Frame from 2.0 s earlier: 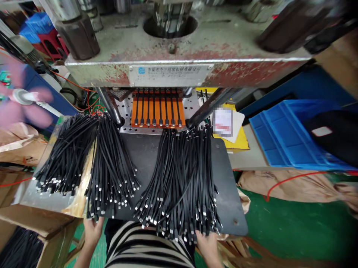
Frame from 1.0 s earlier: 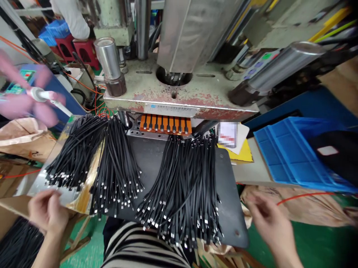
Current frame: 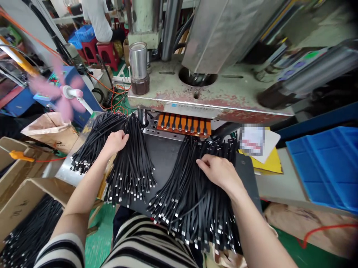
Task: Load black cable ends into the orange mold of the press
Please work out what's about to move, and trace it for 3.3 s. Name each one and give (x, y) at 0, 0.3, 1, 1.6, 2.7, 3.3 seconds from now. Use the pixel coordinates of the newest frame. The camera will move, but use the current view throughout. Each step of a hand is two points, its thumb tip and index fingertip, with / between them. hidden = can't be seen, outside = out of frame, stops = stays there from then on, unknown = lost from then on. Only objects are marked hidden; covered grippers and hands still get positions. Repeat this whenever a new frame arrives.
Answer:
first pair of black cables: hidden hidden (202, 124) (165, 125) (146, 145) (146, 145)
left hand: (127, 136)/(124, 140) (129, 134)/(127, 135) (204, 140)/(206, 134) (174, 130)/(173, 128) (130, 129)/(127, 124) (167, 139)/(169, 134)
right hand: (197, 161)/(202, 167) (214, 153)/(214, 154) (201, 144)/(199, 146) (167, 161)/(173, 170) (225, 156)/(224, 157) (233, 156)/(233, 156)

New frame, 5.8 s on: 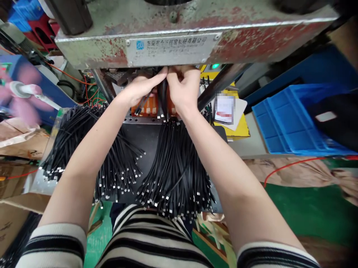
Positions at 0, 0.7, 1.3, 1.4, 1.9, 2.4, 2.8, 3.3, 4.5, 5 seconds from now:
batch of eight black cables: (158, 93) (167, 135) (34, 126) (34, 112) hidden hidden hidden hidden hidden hidden
first pair of black cables: (125, 141) (125, 141) (125, 141) (115, 133) (108, 123) (136, 99) (138, 100) (142, 104) (134, 90) (134, 90)
second pair of black cables: hidden hidden hidden hidden hidden hidden hidden hidden (173, 121) (167, 112)
left hand: (164, 73)/(160, 86) (186, 148)/(181, 149) (55, 128)/(60, 123) (55, 128)/(49, 125) (87, 129)/(77, 121) (133, 116)/(139, 113) (141, 115)/(142, 99) (138, 99)/(141, 93) (166, 119)/(166, 118) (193, 77)/(170, 91)

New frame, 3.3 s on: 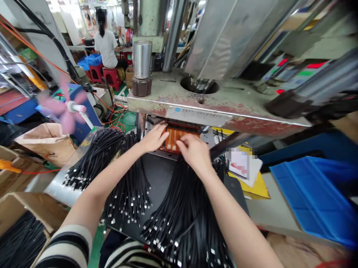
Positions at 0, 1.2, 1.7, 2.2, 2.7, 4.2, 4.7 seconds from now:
first pair of black cables: (167, 138) (165, 130) stops
second pair of black cables: hidden (193, 159) (193, 152) (179, 129) (172, 130) (174, 134) (174, 134)
third pair of black cables: hidden hidden hidden hidden hidden (191, 159) (191, 141)
left hand: (164, 133)/(166, 129) (192, 157)/(191, 155) (220, 137)/(200, 139) (186, 133)/(184, 127) (171, 151)/(176, 140) (202, 154)/(196, 152) (227, 119)/(206, 120)
right hand: (180, 142)/(181, 142) (202, 167)/(203, 173) (187, 163)/(181, 164) (175, 128)/(173, 133) (176, 131)/(174, 128) (194, 152)/(193, 161) (174, 167)/(172, 168)

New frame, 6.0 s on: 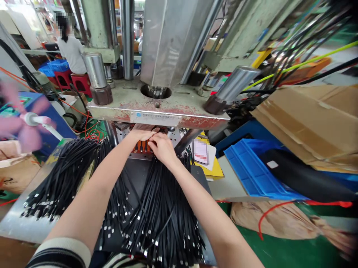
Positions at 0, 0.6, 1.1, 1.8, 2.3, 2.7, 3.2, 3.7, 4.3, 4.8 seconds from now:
third pair of black cables: (151, 143) (150, 139) (154, 136) (150, 140) (149, 144) (152, 143) (147, 144) (152, 141) stops
fourth pair of black cables: hidden hidden hidden hidden hidden hidden hidden hidden (127, 163) (163, 135)
left hand: (158, 128)/(158, 126) (158, 127)/(156, 125) (137, 135)/(141, 134) (135, 158)/(137, 155) (138, 153)/(141, 147) (145, 157)/(149, 148) (149, 129)/(150, 126) (103, 153)/(98, 154) (129, 149)/(125, 151) (180, 121)/(169, 126)
right hand: (149, 143)/(148, 142) (149, 160)/(142, 147) (148, 156)/(144, 137) (150, 153)/(148, 150) (142, 142)/(147, 141) (146, 137)/(147, 134) (151, 142)/(144, 140) (129, 168)/(125, 170) (134, 165)/(136, 167) (149, 161)/(148, 163)

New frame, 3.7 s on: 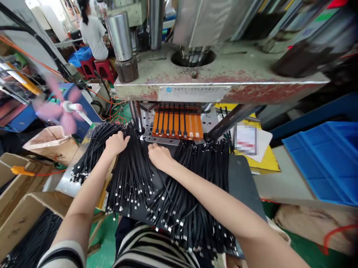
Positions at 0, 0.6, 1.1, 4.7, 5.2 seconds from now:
fourth pair of black cables: hidden (157, 141) (200, 109) (203, 115) (203, 115)
bundle of black cables with metal plugs: (129, 171) (129, 171) (129, 171) (129, 171) (121, 159)
left hand: (128, 136)/(123, 137) (156, 129)/(151, 131) (232, 88)/(211, 98) (104, 209)/(99, 193) (147, 191)/(150, 176)
right hand: (153, 151)/(149, 153) (161, 147)/(163, 149) (177, 144)/(176, 146) unknown

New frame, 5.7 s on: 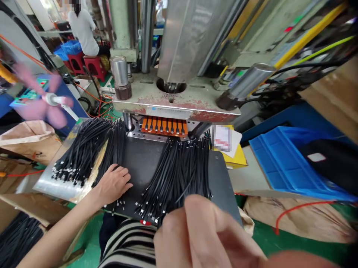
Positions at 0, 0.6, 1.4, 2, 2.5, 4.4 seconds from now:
bundle of black cables with metal plugs: (113, 160) (112, 178) stops
left hand: (131, 183)/(127, 183) (112, 147)/(108, 145) (114, 139)/(116, 136) (146, 145)/(153, 140) (161, 137)/(156, 138) unknown

